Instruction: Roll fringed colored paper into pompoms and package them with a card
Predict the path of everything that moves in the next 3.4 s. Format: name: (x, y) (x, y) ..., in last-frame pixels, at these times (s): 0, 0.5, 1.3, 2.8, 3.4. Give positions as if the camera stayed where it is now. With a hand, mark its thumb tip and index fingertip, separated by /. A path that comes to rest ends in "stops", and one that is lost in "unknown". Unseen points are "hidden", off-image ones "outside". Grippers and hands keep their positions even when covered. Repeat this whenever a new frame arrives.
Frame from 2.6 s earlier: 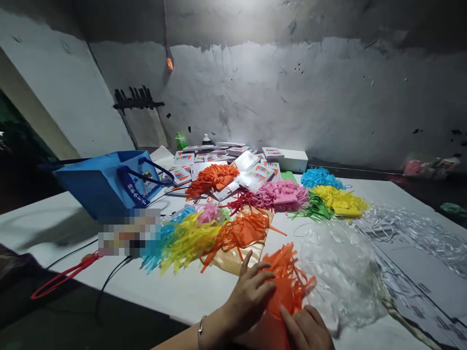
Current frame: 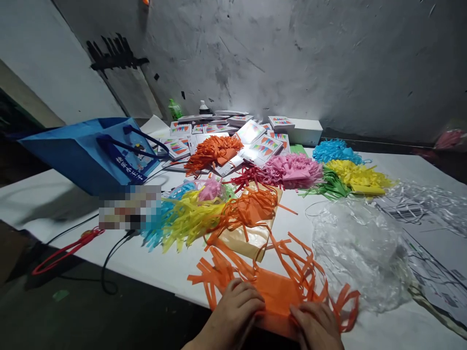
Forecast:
orange fringed paper sheet: (276, 295) (275, 290) (279, 310) (285, 325) (284, 326)
left hand: (260, 309)/(266, 312) (259, 275)/(259, 284) (263, 297)/(264, 303) (276, 321)/(273, 329) (269, 316)/(272, 321)
right hand: (303, 321)/(291, 309) (288, 302)/(285, 285) (300, 312)/(294, 306) (302, 340)/(299, 334) (302, 325)/(303, 331)

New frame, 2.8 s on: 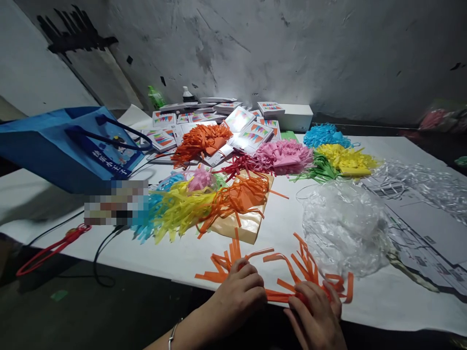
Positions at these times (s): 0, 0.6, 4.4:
orange fringed paper sheet: (276, 296) (275, 297) (279, 321)
left hand: (267, 294)/(265, 301) (261, 290)/(263, 294) (274, 307)/(283, 305)
right hand: (291, 307)/(289, 302) (291, 295)/(292, 300) unknown

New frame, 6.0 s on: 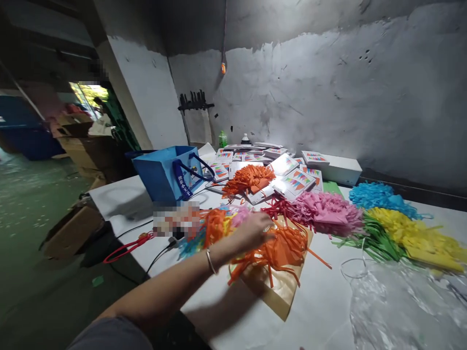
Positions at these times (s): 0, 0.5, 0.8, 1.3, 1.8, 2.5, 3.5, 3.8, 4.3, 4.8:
orange fringed paper sheet: (279, 248) (292, 306) (298, 331) outside outside outside outside (293, 349) outside outside
left hand: (269, 231)/(269, 226) (297, 298)/(298, 302) (268, 291)/(277, 297) outside outside outside (272, 325)/(278, 335) (272, 326)/(278, 333) outside outside

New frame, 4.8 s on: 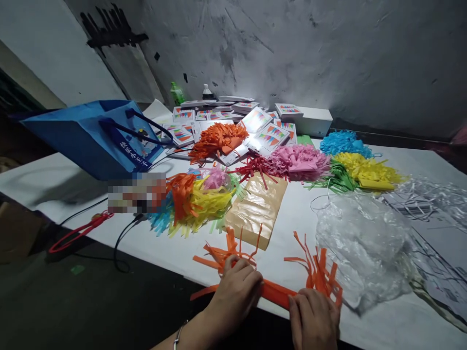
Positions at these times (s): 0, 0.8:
left hand: (260, 278)/(260, 287) (262, 300)/(257, 303)
right hand: (296, 297)/(292, 301) (295, 314)/(289, 313)

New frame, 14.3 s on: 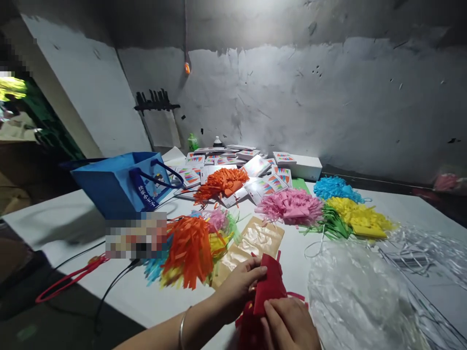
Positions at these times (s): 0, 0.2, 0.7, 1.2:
red fringed paper bunch: (266, 295) (267, 303) (269, 317) (271, 316)
left hand: (269, 270)/(269, 268) (264, 273)/(266, 278) (276, 319)/(274, 309) (272, 313)/(274, 308)

